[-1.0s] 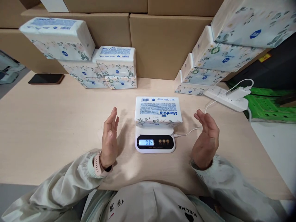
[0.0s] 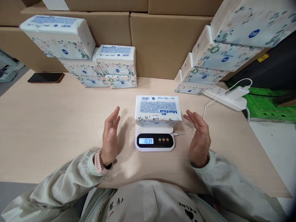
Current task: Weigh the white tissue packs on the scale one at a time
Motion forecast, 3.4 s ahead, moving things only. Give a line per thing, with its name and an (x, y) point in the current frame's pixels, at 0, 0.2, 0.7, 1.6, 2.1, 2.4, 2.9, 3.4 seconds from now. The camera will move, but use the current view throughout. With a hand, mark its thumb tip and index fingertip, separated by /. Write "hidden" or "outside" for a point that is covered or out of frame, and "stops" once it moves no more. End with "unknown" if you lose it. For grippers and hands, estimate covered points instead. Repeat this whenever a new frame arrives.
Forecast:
white floral tissue pack: (158, 110) (158, 110) (158, 110) (206, 94) (202, 94) stops
white floral tissue pack: (116, 60) (116, 60) (116, 60) (116, 60) (116, 60) (116, 60) (116, 60) (121, 62)
left hand: (112, 127)/(118, 111) (113, 127)/(118, 111) (113, 127)/(119, 111) (202, 92)/(202, 95) (96, 74)/(97, 69) (102, 77)/(99, 72) (104, 76)/(100, 71) (101, 70)/(110, 67)
right hand: (199, 133)/(195, 114) (198, 132)/(193, 114) (195, 131)/(191, 114) (211, 102)/(216, 96) (196, 95)/(196, 86) (165, 86)/(162, 81) (154, 80)/(152, 76) (133, 66)/(129, 59)

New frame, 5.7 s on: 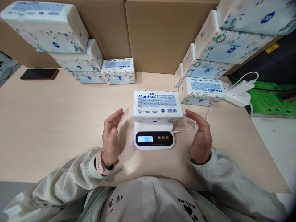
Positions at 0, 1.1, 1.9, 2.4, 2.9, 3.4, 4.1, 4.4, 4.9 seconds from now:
white floral tissue pack: (157, 106) (158, 107) (225, 77) (222, 79) stops
white floral tissue pack: (118, 71) (118, 71) (118, 71) (122, 70) (126, 82) (126, 78) (158, 111) stops
left hand: (115, 126)/(120, 113) (130, 125)/(136, 107) (208, 84)/(209, 73) (126, 64)/(123, 56) (136, 70)/(130, 66) (103, 66)/(121, 74) (117, 128)/(122, 106) (110, 132)/(117, 109) (111, 131)/(120, 110)
right hand: (196, 133)/(192, 113) (181, 128)/(182, 104) (220, 91)/(240, 76) (248, 106)/(281, 78) (199, 99)/(203, 78) (135, 65)/(132, 70) (192, 130)/(197, 106) (195, 136)/(203, 111) (193, 135)/(193, 112)

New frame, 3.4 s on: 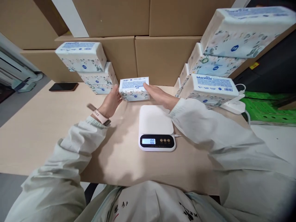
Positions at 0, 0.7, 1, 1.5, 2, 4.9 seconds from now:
white floral tissue pack: (134, 89) (159, 115) (159, 115) (159, 115) (161, 113) (230, 72)
white floral tissue pack: (81, 56) (81, 56) (81, 56) (81, 56) (81, 56) (132, 76)
left hand: (118, 81)/(130, 86) (126, 127)/(131, 110) (121, 129)/(127, 112) (122, 129)/(129, 113) (133, 135)/(140, 115) unknown
right hand: (141, 80)/(139, 83) (188, 130)/(191, 110) (192, 136)/(196, 114) (190, 135)/(189, 115) (178, 136)/(180, 114) (156, 82)/(145, 71)

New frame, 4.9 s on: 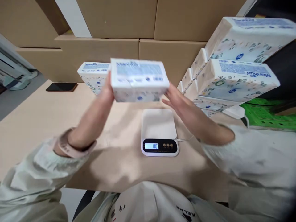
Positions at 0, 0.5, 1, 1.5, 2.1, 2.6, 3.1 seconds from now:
white floral tissue pack: (139, 80) (162, 116) (162, 116) (162, 116) (162, 116) outside (284, 45)
right hand: (167, 89)/(153, 76) (192, 134)/(190, 116) (194, 137)/(191, 120) (191, 137)/(187, 121) (179, 135)/(181, 116) unknown

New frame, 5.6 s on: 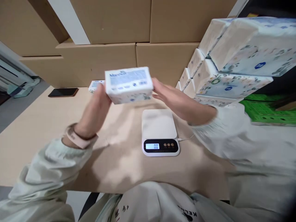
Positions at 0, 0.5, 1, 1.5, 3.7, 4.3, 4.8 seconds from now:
white floral tissue pack: (129, 84) (163, 118) stops
white floral tissue pack: (96, 86) (96, 86) (96, 86) (96, 86) (96, 86) (108, 91) (144, 99)
left hand: (101, 82)/(123, 77) (141, 127)/(143, 111) (130, 137)/(129, 117) (127, 136)/(129, 118) (164, 108)/(165, 100) (102, 88)/(103, 89) (122, 108)/(132, 99)
right hand: (148, 77)/(135, 77) (191, 132)/(187, 113) (198, 137)/(199, 118) (195, 139)/(193, 119) unknown

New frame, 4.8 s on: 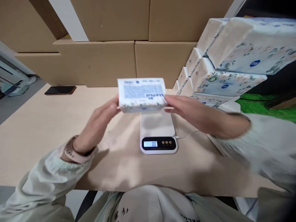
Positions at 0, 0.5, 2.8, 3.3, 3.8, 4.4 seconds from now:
white floral tissue pack: (252, 46) (252, 46) (252, 46) (252, 46) (218, 73) (160, 114)
white floral tissue pack: (142, 94) (162, 116) (267, 128) (275, 125) stops
left hand: (119, 103)/(130, 95) (133, 126)/(134, 110) (294, 157)/(238, 124) (216, 26)/(255, 19) (145, 64)/(160, 58) (131, 127)/(136, 112)
right hand: (161, 94)/(151, 98) (189, 127)/(186, 111) (291, 135)/(273, 124) unknown

